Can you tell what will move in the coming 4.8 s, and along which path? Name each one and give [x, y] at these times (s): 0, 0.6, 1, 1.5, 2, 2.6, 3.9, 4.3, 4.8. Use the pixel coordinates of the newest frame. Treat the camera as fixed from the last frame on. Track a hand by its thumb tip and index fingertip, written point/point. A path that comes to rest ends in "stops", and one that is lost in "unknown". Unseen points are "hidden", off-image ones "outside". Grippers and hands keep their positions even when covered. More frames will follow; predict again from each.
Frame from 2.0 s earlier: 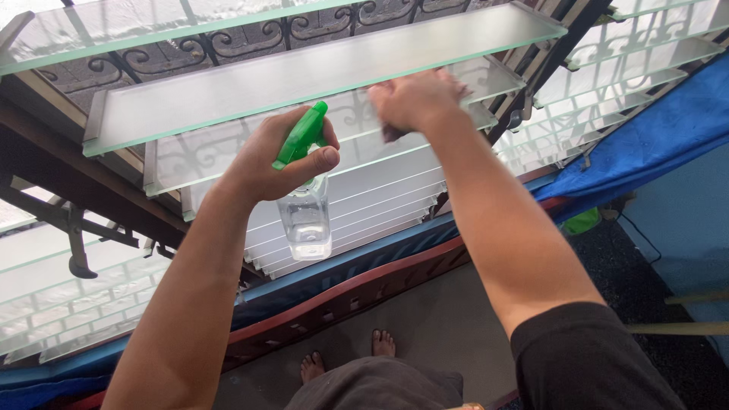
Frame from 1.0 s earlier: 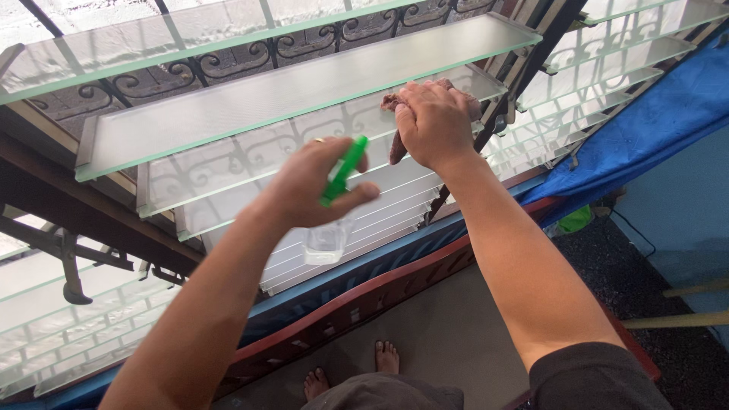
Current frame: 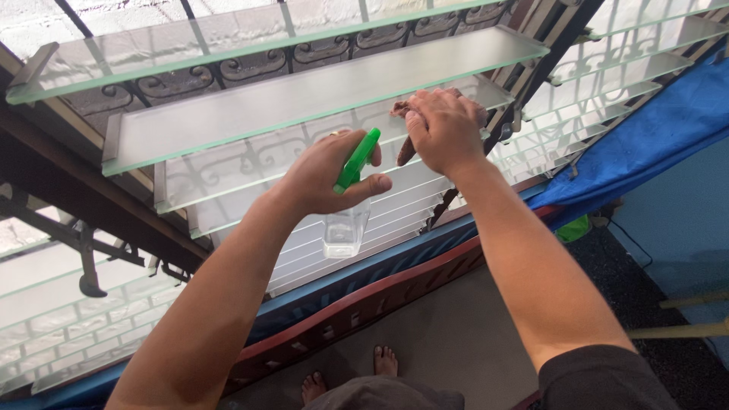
clear spray bottle with green trigger: [349, 203] [339, 202] [336, 203] [337, 203] [340, 203] [348, 192] [356, 298] [348, 310] [339, 274]
pinkish-brown cleaning cloth: [428, 117] [410, 138] [402, 133] [406, 132] [406, 124] [421, 123] [303, 176] [326, 165] [339, 173]
left hand: [392, 186]/[373, 165] [383, 176]/[361, 155] [382, 178]/[357, 160] [381, 178]/[358, 158] [378, 175]/[356, 158] [379, 161]/[356, 146] [337, 254]/[309, 274] [330, 270]/[300, 291] [329, 231]/[272, 230]
right hand: [412, 114]/[411, 100] [395, 125]/[393, 109] [376, 130]/[375, 109] [388, 137]/[385, 116] [369, 138]/[364, 119] [403, 119]/[399, 104] [293, 200]/[269, 188] [334, 185]/[293, 170] [349, 195]/[308, 184]

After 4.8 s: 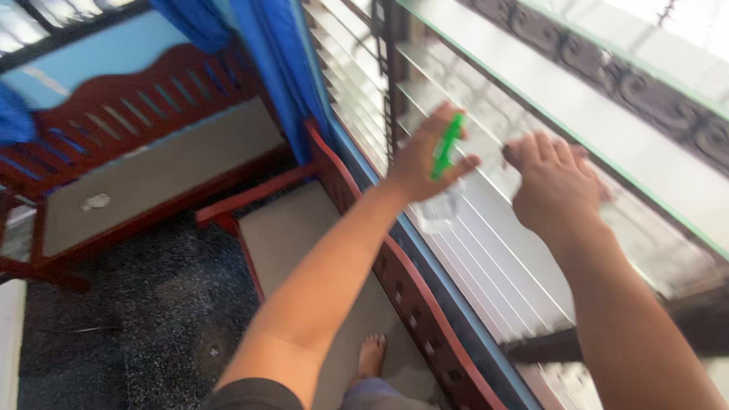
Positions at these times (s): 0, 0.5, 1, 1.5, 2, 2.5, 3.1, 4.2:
clear spray bottle with green trigger: [441, 182] [456, 187] [463, 175] [451, 181] [408, 181] [379, 184] [268, 187] [253, 241]
pinkish-brown cleaning cloth: [554, 165] [576, 175] [565, 162] [562, 155] [546, 118] [523, 135] [346, 156] [295, 180]
left hand: [477, 161]/[462, 111] [499, 169]/[493, 124] [509, 159]/[494, 128] [492, 167]/[489, 127] [442, 169]/[438, 148] [407, 155]/[408, 148] [271, 145]/[267, 144] [262, 202]/[255, 205]
right hand: [530, 184]/[527, 140] [555, 192]/[554, 145] [540, 179]/[541, 135] [532, 168]/[543, 126] [522, 122]/[528, 96] [519, 125]/[519, 105] [369, 124]/[342, 123] [303, 158]/[284, 160]

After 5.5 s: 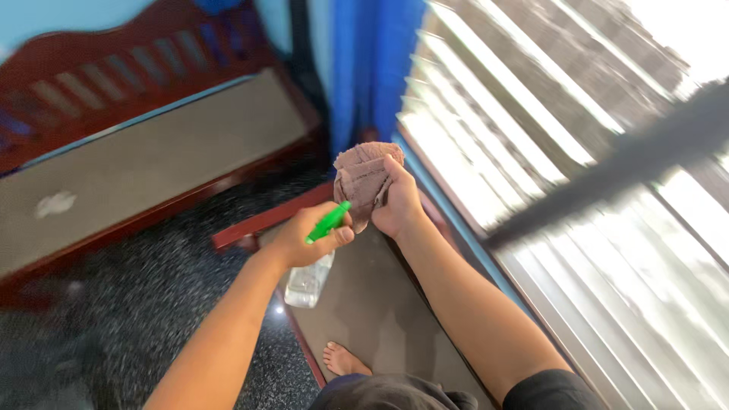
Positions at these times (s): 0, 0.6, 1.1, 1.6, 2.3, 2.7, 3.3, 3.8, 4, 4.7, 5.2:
clear spray bottle with green trigger: [314, 260] [431, 280] [555, 345] [517, 303] [527, 298] [551, 305] [541, 308] [537, 309] [539, 303] [515, 292] [440, 252]
pinkish-brown cleaning cloth: [364, 179] [563, 295] outside [644, 303] outside outside [689, 390] [700, 383] [710, 400] outside [632, 283]
left hand: [352, 234]/[346, 230] [482, 275]/[471, 262] [624, 366]/[613, 338] [575, 322]/[571, 301] [584, 320]/[583, 301] [612, 334]/[604, 310] [590, 333]/[595, 305] [583, 332]/[599, 304] [580, 326]/[592, 298] [555, 307]/[575, 279] [473, 253]/[474, 234]
right hand: [387, 156]/[358, 152] [607, 288]/[587, 270] outside [600, 297]/[635, 264] outside outside [636, 368]/[671, 362] [659, 380]/[658, 356] [672, 408]/[698, 373] [654, 408]/[705, 385] [570, 288]/[588, 269]

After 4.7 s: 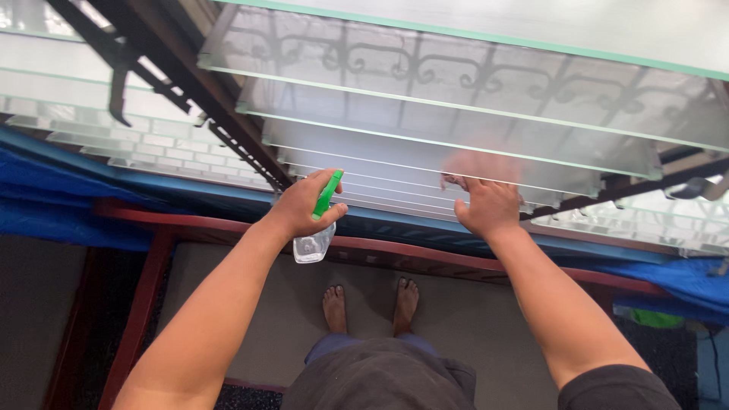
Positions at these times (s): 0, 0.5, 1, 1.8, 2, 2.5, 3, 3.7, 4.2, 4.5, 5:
clear spray bottle with green trigger: [317, 225] [241, 255] [207, 258] [246, 239] [287, 228] [344, 209] [339, 212] [343, 207] [335, 208] [334, 209] [334, 203]
pinkish-brown cleaning cloth: [481, 172] [364, 149] [310, 165] [443, 167] [473, 171] [467, 167] [444, 168] [493, 182] [523, 183] [438, 174] [549, 204]
left hand: [345, 209]/[340, 179] [262, 231]/[253, 216] [230, 237]/[224, 220] [274, 220]/[270, 203] [318, 215]/[314, 194] [373, 199]/[369, 178] [369, 194]/[366, 175] [366, 187]/[366, 171] stops
right hand: [459, 204]/[461, 165] [346, 187]/[338, 166] [305, 200]/[288, 157] [417, 204]/[424, 166] [430, 203]/[449, 161] [437, 184]/[450, 154] [415, 200]/[426, 166] [471, 188]/[472, 180] [501, 185]/[492, 175] [428, 181]/[417, 163] [581, 193]/[567, 196]

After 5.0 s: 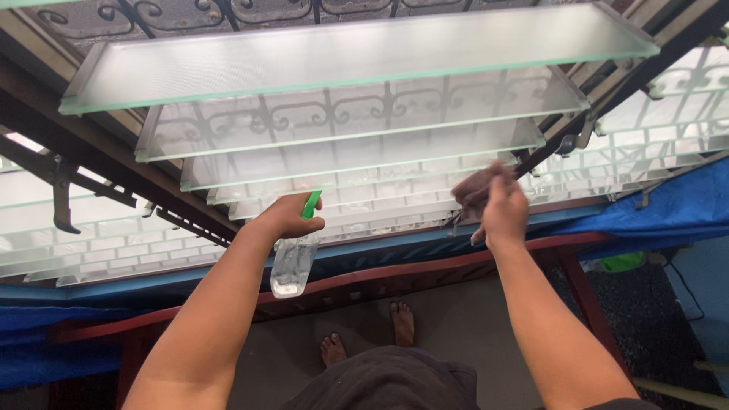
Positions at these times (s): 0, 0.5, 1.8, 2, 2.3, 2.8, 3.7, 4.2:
clear spray bottle with green trigger: [295, 251] [304, 257] [275, 254] [279, 254] [265, 244] [263, 240] [266, 241] [266, 246]
pinkish-brown cleaning cloth: [480, 194] [361, 180] [374, 180] [373, 178] [381, 178] [356, 178] [388, 172] [414, 142]
left hand: [317, 225]/[315, 210] [327, 237]/[327, 216] [298, 235]/[292, 214] [299, 236]/[295, 214] [285, 224]/[279, 201] [282, 220]/[279, 199] [283, 220]/[280, 200] [282, 223]/[282, 183]
right hand: [499, 177]/[491, 182] [338, 205]/[337, 173] [360, 196]/[355, 170] [355, 186]/[350, 174] [360, 184]/[357, 177] [344, 183]/[339, 180] [371, 178]/[365, 171] [383, 157]/[386, 147]

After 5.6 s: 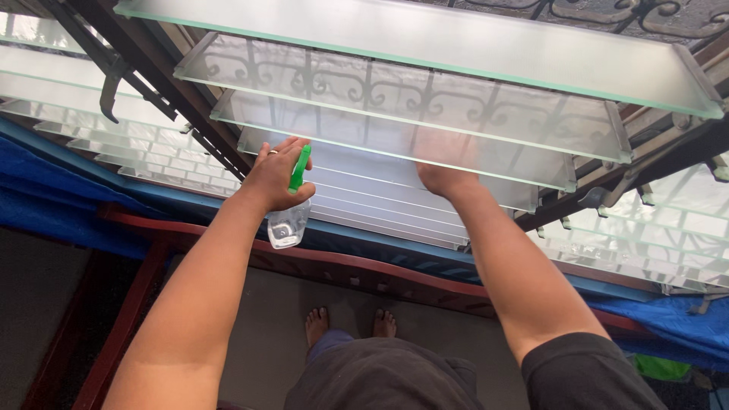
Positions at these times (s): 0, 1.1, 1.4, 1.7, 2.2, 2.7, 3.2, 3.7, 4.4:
clear spray bottle with green trigger: [290, 207] [284, 204] [284, 204] [284, 205] [289, 206] [286, 208] [269, 200] [215, 211] [202, 213]
pinkish-brown cleaning cloth: [444, 146] [435, 150] [404, 144] [419, 144] [412, 157] [350, 158] [338, 147] [305, 148] [270, 136]
left hand: [309, 188]/[304, 169] [300, 184]/[295, 164] [298, 179]/[290, 161] [302, 181]/[293, 164] [304, 184]/[297, 166] [302, 186]/[296, 167] [286, 181]/[280, 161] [227, 194]/[218, 174] [215, 199]/[209, 179]
right hand: [422, 150]/[425, 141] [402, 148]/[405, 143] [378, 156]/[380, 150] [394, 136]/[400, 140] [394, 169]/[389, 165] [338, 178]/[335, 152] [320, 164]/[322, 147] [295, 176]/[292, 141] [252, 147]/[252, 139]

